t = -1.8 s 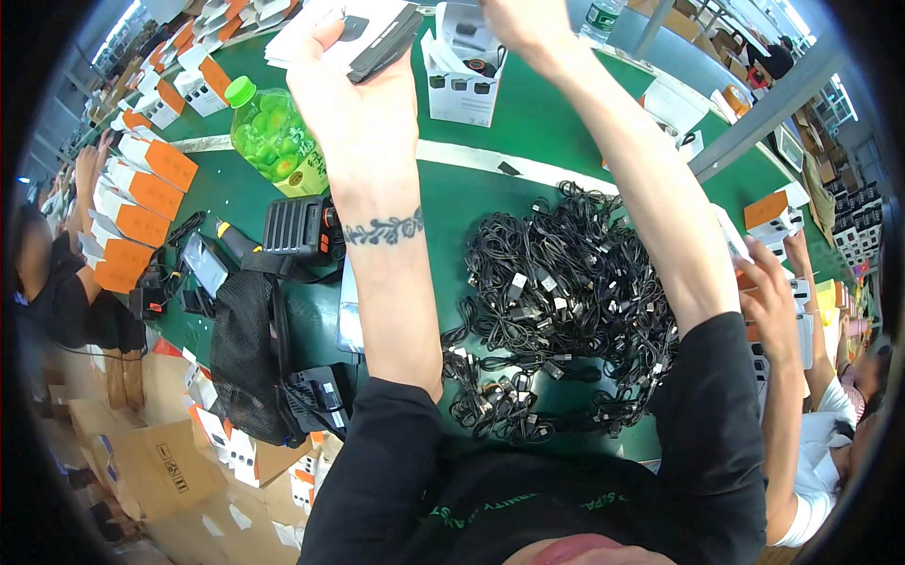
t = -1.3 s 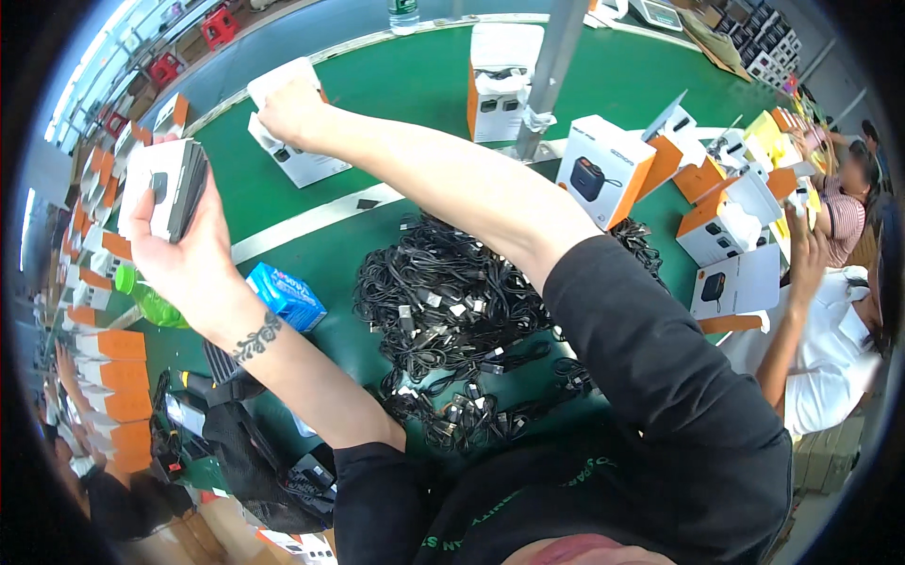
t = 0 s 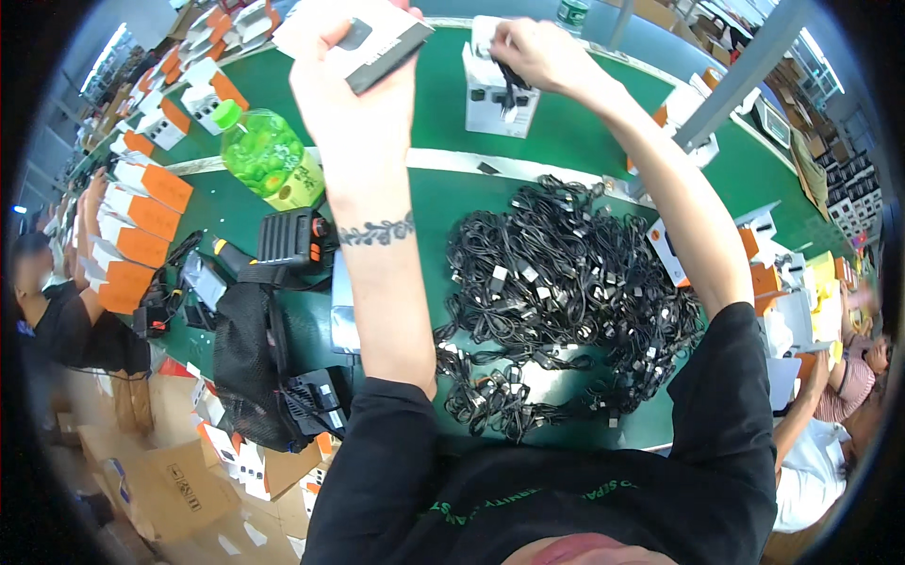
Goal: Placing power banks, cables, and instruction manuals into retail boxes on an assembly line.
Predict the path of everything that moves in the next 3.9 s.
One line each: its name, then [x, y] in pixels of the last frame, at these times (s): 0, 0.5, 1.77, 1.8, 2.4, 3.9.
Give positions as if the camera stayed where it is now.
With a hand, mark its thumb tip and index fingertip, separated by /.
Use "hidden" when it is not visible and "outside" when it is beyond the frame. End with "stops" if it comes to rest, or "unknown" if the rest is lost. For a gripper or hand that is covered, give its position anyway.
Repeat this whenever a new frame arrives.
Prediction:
stack of white instruction manuals: [361, 38] [359, 48] [414, 171] [420, 169] [460, 188] [460, 188]
white and orange retail box: [669, 251] [669, 251] [669, 251] [669, 251] [749, 307] [679, 428]
bundled black USB cable: [509, 76] [513, 70] [702, 159] [702, 159] [702, 159] hidden
left hand: [335, 28]/outside [322, 17]/outside [419, 172]/[412, 122] [412, 180]/[407, 132] [678, 392]/[732, 313] [661, 458]/[690, 353]
right hand: [495, 43]/[503, 43] [504, 42]/[505, 37] [664, 278]/[669, 267] [680, 282]/[685, 272] [723, 326]/[775, 314] [711, 419]/[716, 397]

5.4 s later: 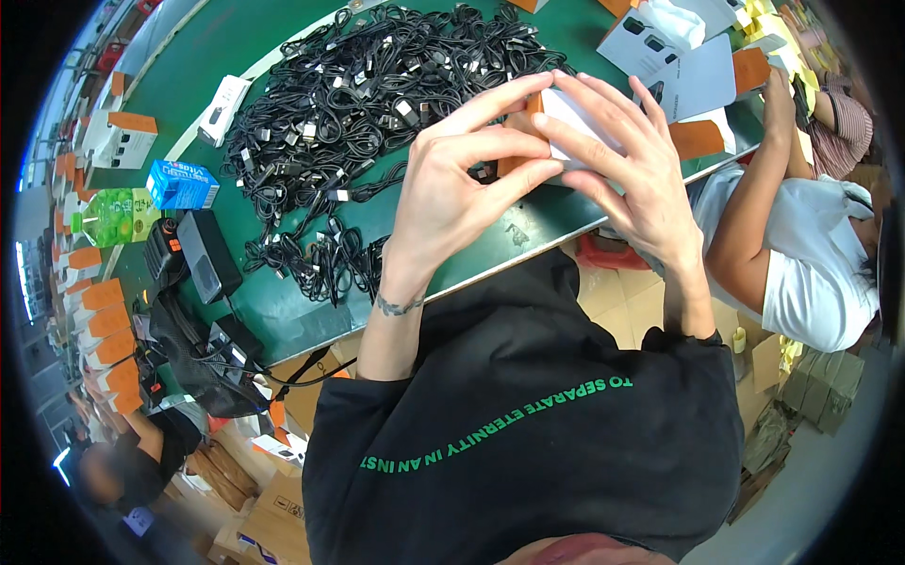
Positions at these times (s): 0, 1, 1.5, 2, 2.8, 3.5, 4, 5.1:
stack of white instruction manuals: [223, 109] [223, 109] [223, 109] [223, 109] [223, 109] [223, 109] [212, 111] [127, 131]
white and orange retail box: [559, 133] [563, 131] [564, 129] [577, 138] [251, 11] outside stops
left hand: [545, 170]/[551, 150] [551, 179]/[521, 131] [548, 173]/[524, 127] [544, 185]/[547, 138] [166, 4]/outside [229, 83]/[213, 57] [234, 98]/[215, 62] [212, 67]/[242, 26]
right hand: [569, 172]/[541, 124] [590, 164]/[553, 137] [580, 166]/[549, 137] [575, 191]/[566, 169] [572, 196]/[569, 180] [491, 254]/[484, 243] [468, 257]/[456, 246] [264, 31]/outside

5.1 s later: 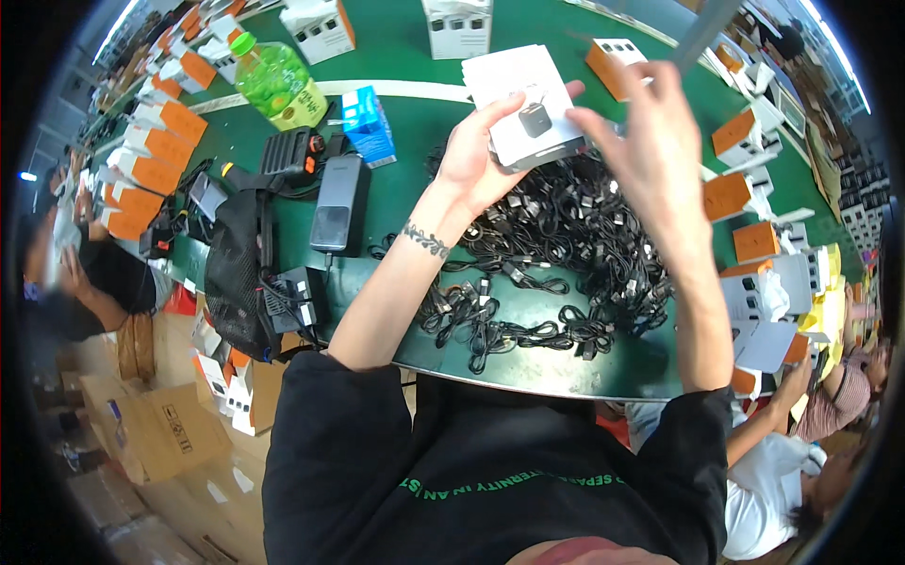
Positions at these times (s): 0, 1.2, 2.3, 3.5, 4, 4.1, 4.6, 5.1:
stack of white instruction manuals: [526, 107] [396, 82] [411, 85] [403, 90] stops
white instruction manual: hidden hidden hidden [482, 55] outside outside hidden hidden
left hand: [524, 93]/[555, 80] [427, 79]/[434, 76] [436, 90]/[449, 81] [457, 88]/[469, 80] [453, 98]/[468, 79] [453, 103]/[467, 82] [450, 102]/[461, 85] [444, 92]/[456, 78]
right hand: [581, 116]/[615, 57] outside [573, 56]/[564, 46] [490, 33]/[483, 24] outside outside outside [495, 13]/[487, 2]

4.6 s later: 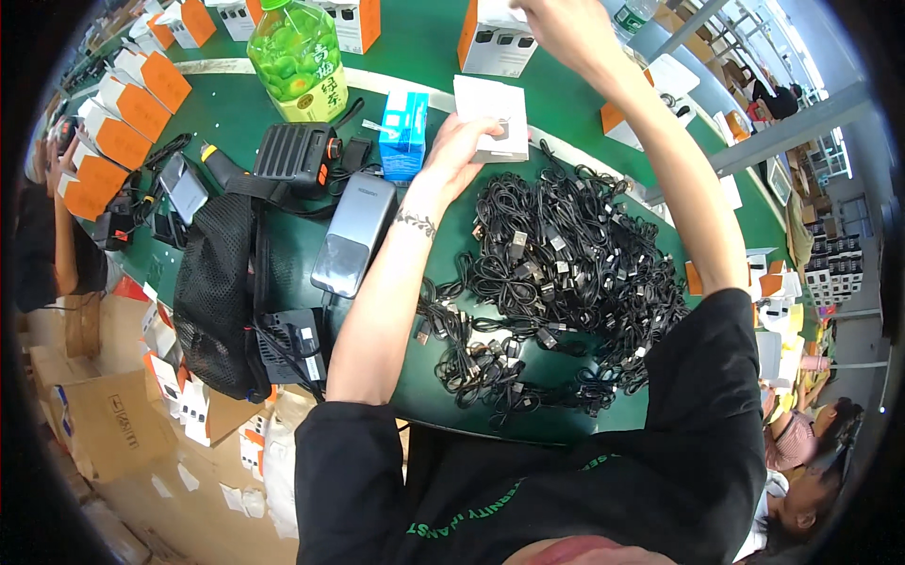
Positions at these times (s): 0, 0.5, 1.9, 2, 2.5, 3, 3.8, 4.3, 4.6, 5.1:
stack of white instruction manuals: [492, 120] [491, 110] [461, 109] [459, 112] [452, 112] [453, 115] [469, 115] [476, 115] [479, 114] [494, 110]
bundled black USB cable: hidden [571, 52] [596, 48] [596, 48] [596, 48] [596, 48] hidden hidden hidden hidden
white instruction manual: hidden hidden hidden hidden hidden hidden [494, 106] [650, 57] [600, 42] [528, 29]
left hand: [503, 130]/[513, 111] [499, 118]/[509, 101] [473, 112]/[471, 95] [470, 113]/[469, 97] [463, 115]/[463, 98] [460, 116]/[460, 100] [475, 113]/[471, 95] [488, 109]/[491, 98] [491, 107]/[496, 96] [507, 105]/[514, 94]
right hand: [522, 10]/[517, 3] [580, 50]/[574, 34] [484, 108]/[483, 71] [483, 110]/[484, 75] [475, 114]/[475, 82] [476, 115]/[476, 86] [512, 100]/[506, 80] [605, 48]/[602, 38] outside outside

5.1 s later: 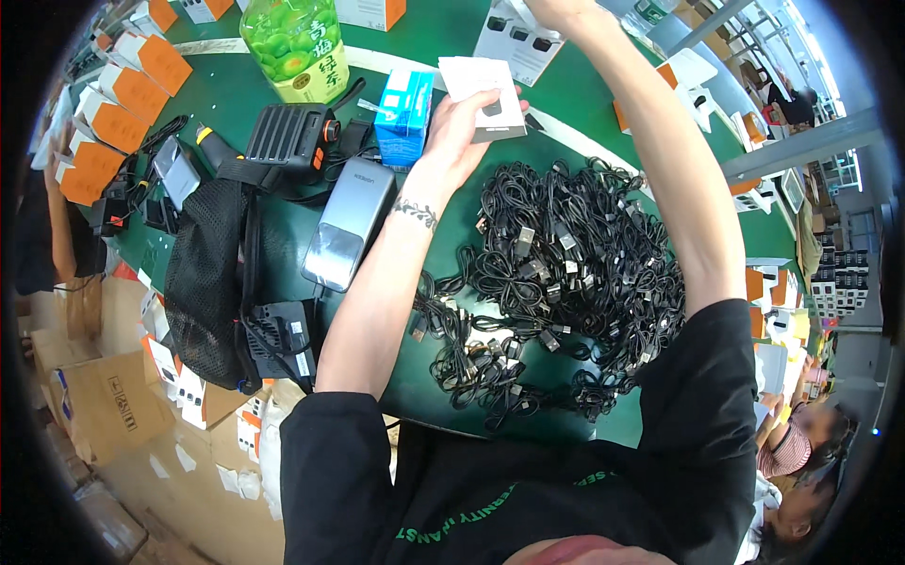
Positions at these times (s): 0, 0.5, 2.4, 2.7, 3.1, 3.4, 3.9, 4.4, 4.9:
bundled black USB cable: hidden [600, 171] outside hidden hidden hidden hidden hidden hidden
bundled black USB cable: hidden hidden hidden hidden hidden hidden [616, 178] [648, 130] outside
white instruction manual: hidden hidden [509, 85] outside outside hidden hidden hidden hidden
left hand: [497, 92]/[505, 80] [481, 96]/[493, 87] [498, 95]/[494, 72] [478, 89]/[485, 76] [476, 102]/[486, 77] [480, 102]/[490, 78] stops
right hand: outside [610, 174]/[606, 160] [525, 53]/[522, 43] outside outside outside [629, 202]/[606, 160] [659, 135]/[648, 124] outside

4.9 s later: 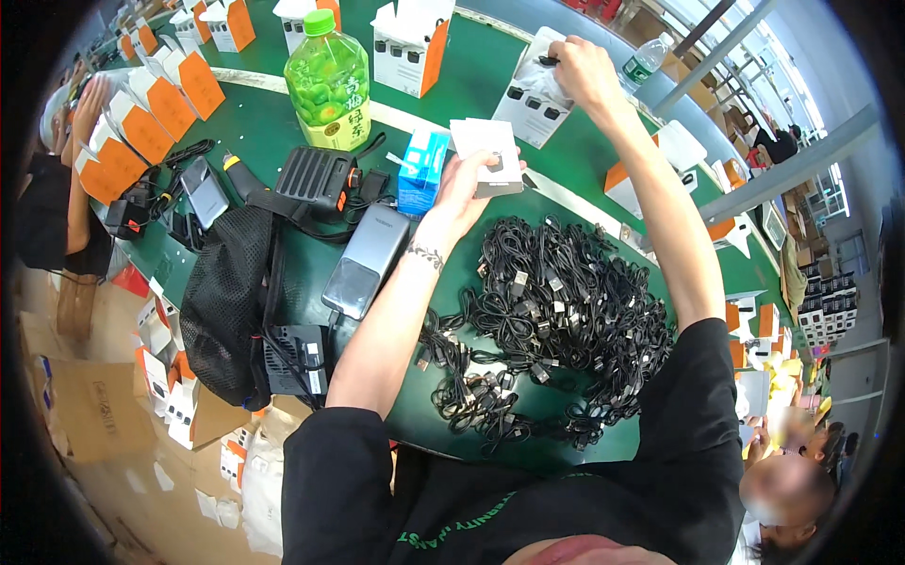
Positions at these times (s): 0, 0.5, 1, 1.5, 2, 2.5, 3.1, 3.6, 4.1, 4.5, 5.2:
bundled black USB cable: hidden hidden hidden hidden hidden hidden hidden hidden hidden [548, 243] [584, 68]
white instruction manual: hidden hidden [508, 147] [512, 140] [487, 29] [498, 38] [523, 39] [531, 49] hidden hidden hidden
left hand: [493, 160]/[501, 142] [491, 158]/[500, 144] [504, 158]/[508, 140] [507, 152]/[503, 132] [500, 142]/[505, 133] stops
right hand: [565, 60]/[554, 51] [567, 72]/[556, 61] [522, 125]/[525, 95] [530, 119]/[527, 110] [508, 13]/[512, 15] [522, 14]/[526, 15] [549, 27]/[550, 23] [556, 39]/[550, 37] [545, 74]/[545, 71] [568, 229]/[550, 212] [600, 72]/[600, 64]

